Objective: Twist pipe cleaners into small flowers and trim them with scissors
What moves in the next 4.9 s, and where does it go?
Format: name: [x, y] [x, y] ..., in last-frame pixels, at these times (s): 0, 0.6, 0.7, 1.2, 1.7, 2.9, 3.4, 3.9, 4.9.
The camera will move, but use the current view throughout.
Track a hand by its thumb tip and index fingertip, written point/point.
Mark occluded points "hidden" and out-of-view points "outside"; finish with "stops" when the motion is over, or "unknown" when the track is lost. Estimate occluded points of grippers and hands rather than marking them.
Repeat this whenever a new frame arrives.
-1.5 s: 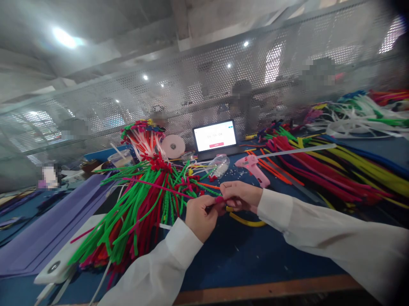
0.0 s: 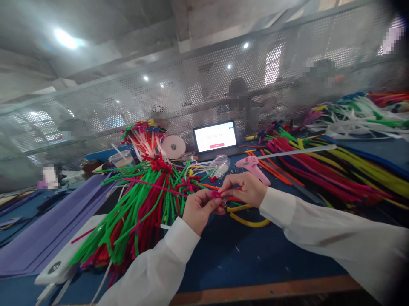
left hand: [221, 199]/[221, 200] [220, 201]/[220, 190] [218, 200]/[221, 193] [215, 198]/[219, 196] [213, 197]/[216, 195] [219, 198]/[216, 198] [220, 196]/[218, 198] [218, 196]/[218, 202] [215, 195]/[216, 200]

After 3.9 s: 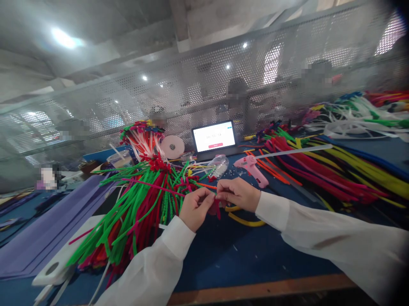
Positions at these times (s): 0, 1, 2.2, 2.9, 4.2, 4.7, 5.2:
magenta pipe cleaner: [216, 201] [215, 192] [216, 191] [216, 185] [214, 191] [211, 189] [199, 181]
left hand: [216, 196]/[216, 202] [213, 195]/[214, 200] [214, 195]/[213, 199] [211, 193]/[212, 191] [216, 201]/[218, 187] [216, 196]/[213, 191] [201, 183]/[199, 183]
right hand: [217, 196]/[221, 199] [215, 192]/[220, 201] [222, 194]/[212, 190] [219, 185]/[219, 185] [222, 191]/[219, 191] [218, 192]/[209, 191] [244, 213]/[239, 198]

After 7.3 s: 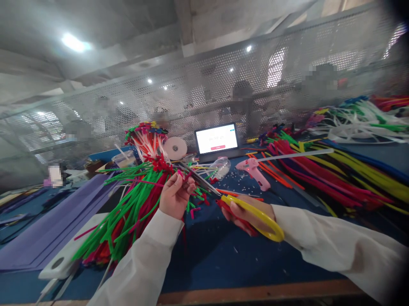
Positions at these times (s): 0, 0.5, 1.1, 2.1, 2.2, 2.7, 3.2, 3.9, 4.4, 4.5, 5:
magenta pipe cleaner: [181, 175] [181, 175] [181, 176] [181, 176] [181, 176] [175, 177] [154, 167] hidden hidden hidden hidden
yellow and red handled scissors: [229, 201] [229, 202] [229, 202] [228, 204] [228, 203] [233, 192] [229, 210] [228, 218] stops
magenta pipe cleaner: [157, 184] [157, 184] [157, 184] [157, 184] [157, 184] [157, 184] [157, 184] [178, 176] [181, 194] [185, 194] [207, 201]
left hand: [182, 177]/[183, 176] [181, 176]/[182, 177] [181, 177]/[182, 178] [180, 176]/[182, 177] [180, 176]/[182, 177] [178, 173]/[179, 175] [153, 166]/[154, 161] [178, 179]/[181, 176] [205, 196]/[215, 194] [208, 198]/[217, 197] [220, 205]/[220, 199]
right hand: [227, 203]/[231, 221] [230, 207]/[228, 222] [231, 207]/[232, 224] [224, 208]/[237, 226] [223, 207]/[238, 225] [229, 200]/[244, 201] [233, 217]/[237, 204] [232, 227]/[238, 210] [232, 182]/[227, 190] [227, 187]/[223, 193] [225, 187]/[227, 193]

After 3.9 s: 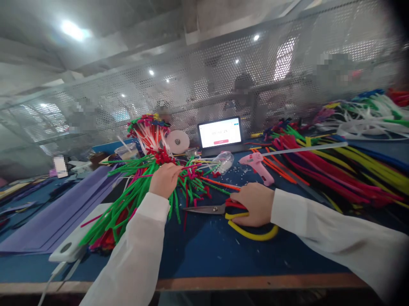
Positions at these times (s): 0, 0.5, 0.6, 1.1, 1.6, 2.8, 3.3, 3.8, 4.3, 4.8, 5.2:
magenta pipe cleaner: [180, 168] [184, 186] [187, 186] [209, 194] [216, 193] [223, 191] [212, 184] [212, 184] [211, 185] [215, 183] [215, 188]
left hand: [180, 171]/[184, 168] [208, 189]/[217, 187] [210, 191]/[219, 190] [223, 198]/[223, 192] [222, 193]/[222, 197] [219, 187]/[223, 197] [215, 185]/[217, 190] [211, 183]/[215, 189] [211, 183]/[217, 189] [212, 183]/[218, 189] [215, 185]/[220, 190]
right hand: [233, 219]/[240, 204] [235, 176]/[230, 184] [230, 181]/[226, 186] [228, 180]/[230, 186] [224, 193]/[227, 195] [229, 184]/[235, 188] [215, 185]/[219, 183] [213, 183]/[216, 184] [217, 177]/[218, 183] [228, 166]/[220, 179] [218, 178]/[221, 184]

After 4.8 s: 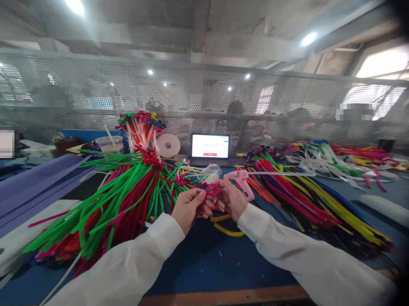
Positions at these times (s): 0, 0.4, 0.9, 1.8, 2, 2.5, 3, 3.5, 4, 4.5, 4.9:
magenta pipe cleaner: [212, 191] [211, 196] [210, 194] [211, 193] [212, 194] [215, 194] [216, 196] [214, 205] [212, 201] [212, 203] [215, 204]
left hand: [207, 192]/[211, 198] [210, 194]/[213, 200] [210, 193]/[214, 200] [210, 194]/[212, 201] [210, 195]/[214, 202] [212, 197]/[215, 205] [212, 200]/[214, 209] [206, 208]/[207, 210] [210, 201]/[208, 213] [212, 199]/[211, 215] [209, 210]/[207, 216]
right hand: [223, 177]/[214, 189] [213, 188]/[214, 194] [216, 186]/[215, 192] [215, 186]/[214, 194] [216, 185]/[216, 193] [217, 184]/[214, 195] [218, 181]/[214, 196] [214, 204]/[214, 207] [215, 204]/[211, 203] [217, 203]/[216, 207] [213, 200]/[213, 206]

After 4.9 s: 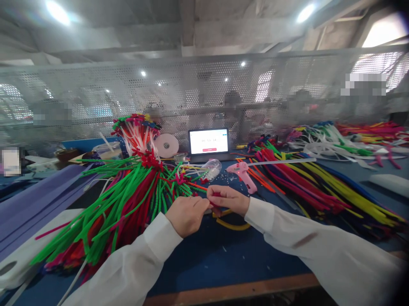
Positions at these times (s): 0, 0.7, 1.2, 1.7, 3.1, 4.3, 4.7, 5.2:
magenta pipe cleaner: [213, 200] [212, 196] [210, 198] [212, 196] [210, 198] [212, 187] [214, 197] [218, 215]
left hand: [207, 207]/[206, 212] [207, 202]/[208, 208] [205, 203]/[206, 208] [205, 202]/[207, 205] [202, 202]/[206, 203] [212, 195]/[215, 197] [213, 192]/[225, 199] [220, 199]/[223, 203]
right hand: [210, 197]/[211, 203] [211, 195]/[212, 200] [210, 193]/[211, 203] [211, 190]/[209, 198] [210, 195]/[213, 201] [215, 179]/[217, 180] [232, 158]/[233, 163] [212, 180]/[215, 193]

